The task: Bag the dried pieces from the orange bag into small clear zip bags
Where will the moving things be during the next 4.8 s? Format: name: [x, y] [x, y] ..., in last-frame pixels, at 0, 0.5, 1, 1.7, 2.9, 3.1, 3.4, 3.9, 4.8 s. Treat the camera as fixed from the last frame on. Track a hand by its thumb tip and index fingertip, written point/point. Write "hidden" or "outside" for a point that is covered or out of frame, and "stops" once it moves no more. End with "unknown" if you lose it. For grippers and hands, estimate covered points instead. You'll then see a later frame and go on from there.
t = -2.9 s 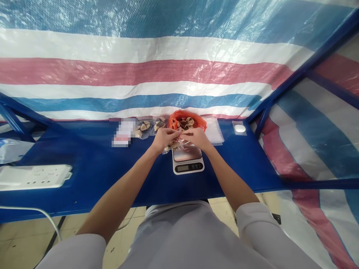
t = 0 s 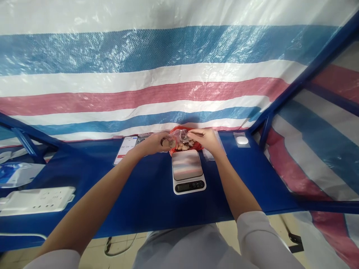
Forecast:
small clear zip bag: [174, 140] [177, 133] [179, 128] [184, 127] [186, 132] [187, 131] [188, 130] [188, 129] [185, 129]
left hand: [172, 149]/[174, 139] [174, 138]/[173, 130] [177, 132]/[175, 125] [183, 131]/[181, 120] [185, 125]/[182, 126] [183, 125]/[179, 128] [184, 123]/[181, 127] [185, 123]/[182, 127] [180, 122]/[180, 124]
right hand: [188, 135]/[186, 133] [188, 131]/[187, 134] [190, 127]/[189, 126] [196, 129]/[194, 129] [196, 134]/[194, 136] [196, 134]/[195, 136] [196, 130]/[196, 133] [199, 130]/[198, 130] [193, 134]/[192, 136]

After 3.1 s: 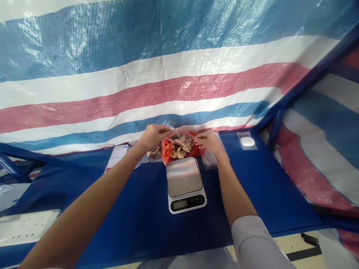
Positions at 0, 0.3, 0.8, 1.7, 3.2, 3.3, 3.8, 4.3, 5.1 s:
small clear zip bag: [181, 137] [182, 136] [183, 135] [180, 135] [180, 131] [180, 131] [175, 130] [172, 129] [167, 131]
left hand: [175, 132]/[172, 135] [176, 130]/[174, 133] [176, 130]/[174, 133] [171, 128]/[172, 131] [171, 128]/[170, 132] [170, 130]/[170, 133] [166, 126]/[166, 129] [162, 126]/[163, 128] [155, 131]/[155, 134]
right hand: [192, 139]/[192, 141] [192, 136]/[192, 138] [195, 135]/[194, 135] [190, 139]/[188, 141] [192, 135]/[191, 135] [191, 136]/[190, 136] [188, 136]/[186, 136] [187, 134]/[185, 134] [183, 136]/[182, 136]

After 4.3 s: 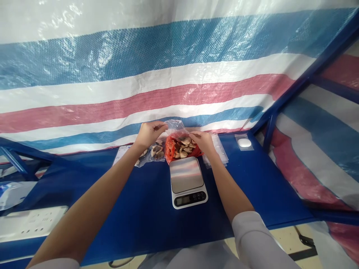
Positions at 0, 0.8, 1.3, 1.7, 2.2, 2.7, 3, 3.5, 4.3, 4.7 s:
small clear zip bag: [176, 130] [172, 132] [170, 132] [176, 149] [181, 159] [183, 163] [185, 160] [192, 159] [215, 157] [215, 153]
left hand: [168, 127]/[168, 129] [161, 131]/[161, 134] [159, 134]/[158, 135] [166, 146]/[162, 150] [173, 157]/[172, 154] [171, 154]/[174, 155] [174, 152]/[176, 151] [181, 156]/[181, 155] [212, 148]/[209, 151] [213, 147]/[210, 150]
right hand: [189, 135]/[187, 135] [186, 136]/[185, 137] [187, 138]/[186, 138] [189, 151]/[189, 150] [195, 154]/[195, 152] [197, 151]/[197, 150] [202, 153]/[199, 152] [206, 155]/[206, 152] [219, 147]/[217, 146] [220, 140]/[219, 141]

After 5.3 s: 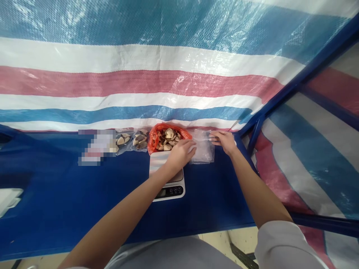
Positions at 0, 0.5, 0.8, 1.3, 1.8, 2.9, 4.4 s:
left hand: [195, 148]/[197, 145] [200, 163]/[201, 160] [200, 162]/[199, 159] [198, 158]/[200, 157] [197, 157]/[199, 157] [144, 167]/[145, 158] [147, 168]/[147, 156]
right hand: [211, 132]/[210, 133] [204, 133]/[203, 135] [207, 136]/[206, 134] [197, 143]/[194, 141] [196, 142]/[191, 139] [189, 165]/[186, 158] [187, 166]/[185, 157]

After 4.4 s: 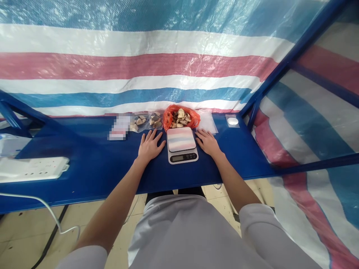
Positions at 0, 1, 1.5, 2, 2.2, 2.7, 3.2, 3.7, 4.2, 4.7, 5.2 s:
small clear zip bag: [155, 120] [155, 117] [154, 115] [151, 114] [150, 115] [170, 126] [171, 129] [173, 128] [173, 130] stops
left hand: [164, 141]/[162, 133] [157, 128]/[160, 119] [158, 124]/[160, 119] [152, 120]/[154, 119] [149, 118]/[150, 117] [162, 127]/[161, 126] [162, 128]/[161, 127] [162, 126]/[161, 124] [174, 122]/[174, 125] stops
right hand: [197, 138]/[194, 133] [198, 133]/[196, 129] [198, 133]/[196, 129] [200, 131]/[196, 129] [198, 129]/[193, 126] [181, 119]/[178, 112] [180, 122]/[179, 121] [181, 123]/[181, 122] [176, 125]/[175, 125] [177, 126]/[174, 125] [174, 126]/[173, 126]

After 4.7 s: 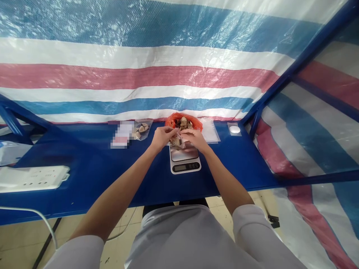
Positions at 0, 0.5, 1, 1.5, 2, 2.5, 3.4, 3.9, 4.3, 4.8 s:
small clear zip bag: [177, 140] [175, 140] [173, 140] [173, 141] [173, 141] [171, 138] [175, 125] [176, 117] [173, 116] [171, 115]
left hand: [180, 129]/[177, 134] [180, 130]/[176, 135] [176, 134]/[175, 138] [178, 132]/[173, 137] [176, 132]/[172, 136] [168, 133]/[166, 131] [169, 128]/[168, 127] [170, 118]/[171, 118] [163, 116]/[165, 116] [163, 112]/[163, 112]
right hand: [181, 135]/[178, 134] [178, 135]/[177, 135] [177, 135]/[177, 137] [178, 133]/[178, 136] [177, 134]/[178, 135] [180, 132]/[180, 134] [190, 116]/[189, 116] [187, 111]/[184, 112] [181, 112]/[178, 114] [177, 114]/[176, 115]

